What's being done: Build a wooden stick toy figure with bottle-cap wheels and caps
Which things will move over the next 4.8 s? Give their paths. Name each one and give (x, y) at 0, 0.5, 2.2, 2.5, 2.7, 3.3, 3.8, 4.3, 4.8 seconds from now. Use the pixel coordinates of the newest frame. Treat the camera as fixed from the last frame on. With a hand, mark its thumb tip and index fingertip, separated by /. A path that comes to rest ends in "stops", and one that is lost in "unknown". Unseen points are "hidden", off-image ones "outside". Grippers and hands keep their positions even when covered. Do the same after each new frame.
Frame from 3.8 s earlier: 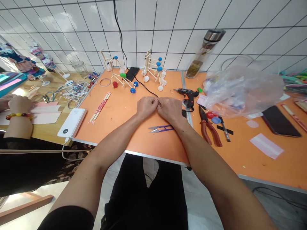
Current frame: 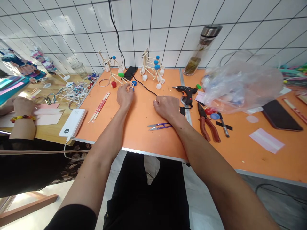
right hand: (157, 101)/(157, 104) (157, 101)/(157, 104) (157, 101)/(157, 104) (158, 100)/(158, 104) (157, 101)/(157, 104) (157, 103)/(155, 104) (157, 103)/(155, 104) (210, 98)/(199, 98) (211, 100)/(204, 99)

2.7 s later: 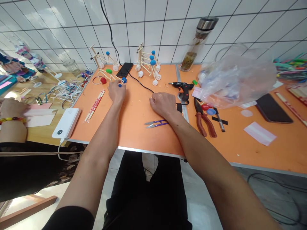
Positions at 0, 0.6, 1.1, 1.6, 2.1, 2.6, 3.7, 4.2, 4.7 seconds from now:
short wooden stick: hidden hidden hidden (162, 106) (162, 106) (162, 106) (158, 92) stops
left hand: (122, 85)/(121, 81) (147, 98)/(151, 99) (148, 97)/(151, 99) (149, 97)/(151, 100) (149, 97)/(151, 100) (150, 97)/(152, 101) (154, 92)/(154, 95) (155, 95)/(155, 97) (163, 94)/(156, 97)
right hand: (154, 98)/(153, 101) (154, 100)/(151, 101) (154, 100)/(151, 101) (206, 93)/(195, 93) (207, 96)/(200, 95) (167, 110)/(168, 111) (164, 91)/(162, 95) (161, 92)/(162, 96) (154, 91)/(159, 94)

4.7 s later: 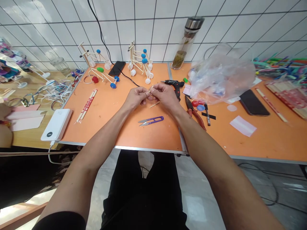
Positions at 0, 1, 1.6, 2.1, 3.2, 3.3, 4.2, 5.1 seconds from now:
left hand: (155, 92)/(149, 95) (154, 96)/(149, 98) (152, 95)/(148, 98) (159, 93)/(147, 97) (154, 90)/(147, 96) (154, 90)/(147, 96) (148, 100)/(148, 98) (148, 101)/(150, 95)
right hand: (147, 89)/(151, 92) (146, 91)/(153, 94) (148, 90)/(153, 94) (143, 84)/(151, 93) (144, 83)/(151, 91) (144, 83)/(151, 91) stops

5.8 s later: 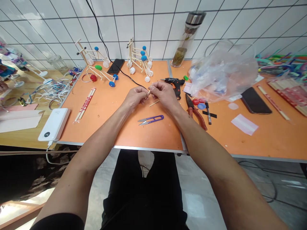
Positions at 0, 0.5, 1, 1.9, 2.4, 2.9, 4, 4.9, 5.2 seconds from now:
thin wooden stick: (154, 103) (154, 103) (154, 103) (154, 103) (154, 103) (154, 103) (155, 104) (151, 105) (150, 93)
left hand: (148, 96)/(148, 95) (147, 98)/(148, 95) (148, 97)/(149, 95) (146, 98)/(149, 95) (151, 92)/(148, 96) (151, 89)/(148, 97) (142, 94)/(143, 96) stops
right hand: (143, 85)/(151, 92) (143, 85)/(151, 91) (142, 84)/(152, 91) (146, 84)/(153, 90) (147, 83)/(152, 89) (148, 83)/(155, 88) (159, 103)/(155, 103) (156, 101)/(153, 103) (155, 95)/(151, 96)

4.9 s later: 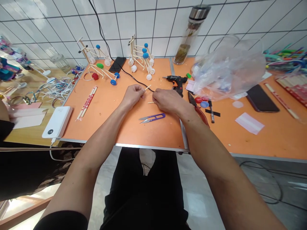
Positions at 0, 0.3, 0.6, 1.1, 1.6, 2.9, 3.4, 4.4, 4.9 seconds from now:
short wooden stick: (147, 88) (147, 89) (148, 101) stops
thin wooden stick: (153, 103) (152, 91) (153, 89) (150, 86) (150, 84) (147, 84) (147, 84) (146, 83) (148, 85)
left hand: (144, 91)/(143, 94) (143, 93)/(143, 95) (144, 96)/(145, 98) (141, 87)/(141, 88) (142, 84)/(144, 85) (142, 76)/(146, 83) (143, 75)/(146, 84) (137, 69)/(144, 80) (142, 71)/(148, 82)
right hand: (157, 99)/(155, 101) (157, 93)/(153, 94) (154, 94)/(152, 91) (159, 89)/(154, 87) (155, 85)/(155, 86) (153, 86)/(153, 85) (148, 85)/(151, 86) (151, 77)/(151, 80) (145, 85)/(149, 88)

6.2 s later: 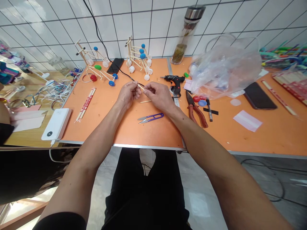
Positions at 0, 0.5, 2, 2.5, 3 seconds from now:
thin wooden stick: (141, 88) (137, 91) (153, 86) stops
left hand: (142, 77)/(138, 88) (142, 86)/(139, 89) (159, 86)/(147, 97) (150, 75)/(141, 92) (153, 85)/(146, 97)
right hand: (143, 92)/(144, 93) (136, 99)/(134, 101) (149, 68)/(156, 83) (145, 71)/(153, 87) (147, 72)/(154, 84)

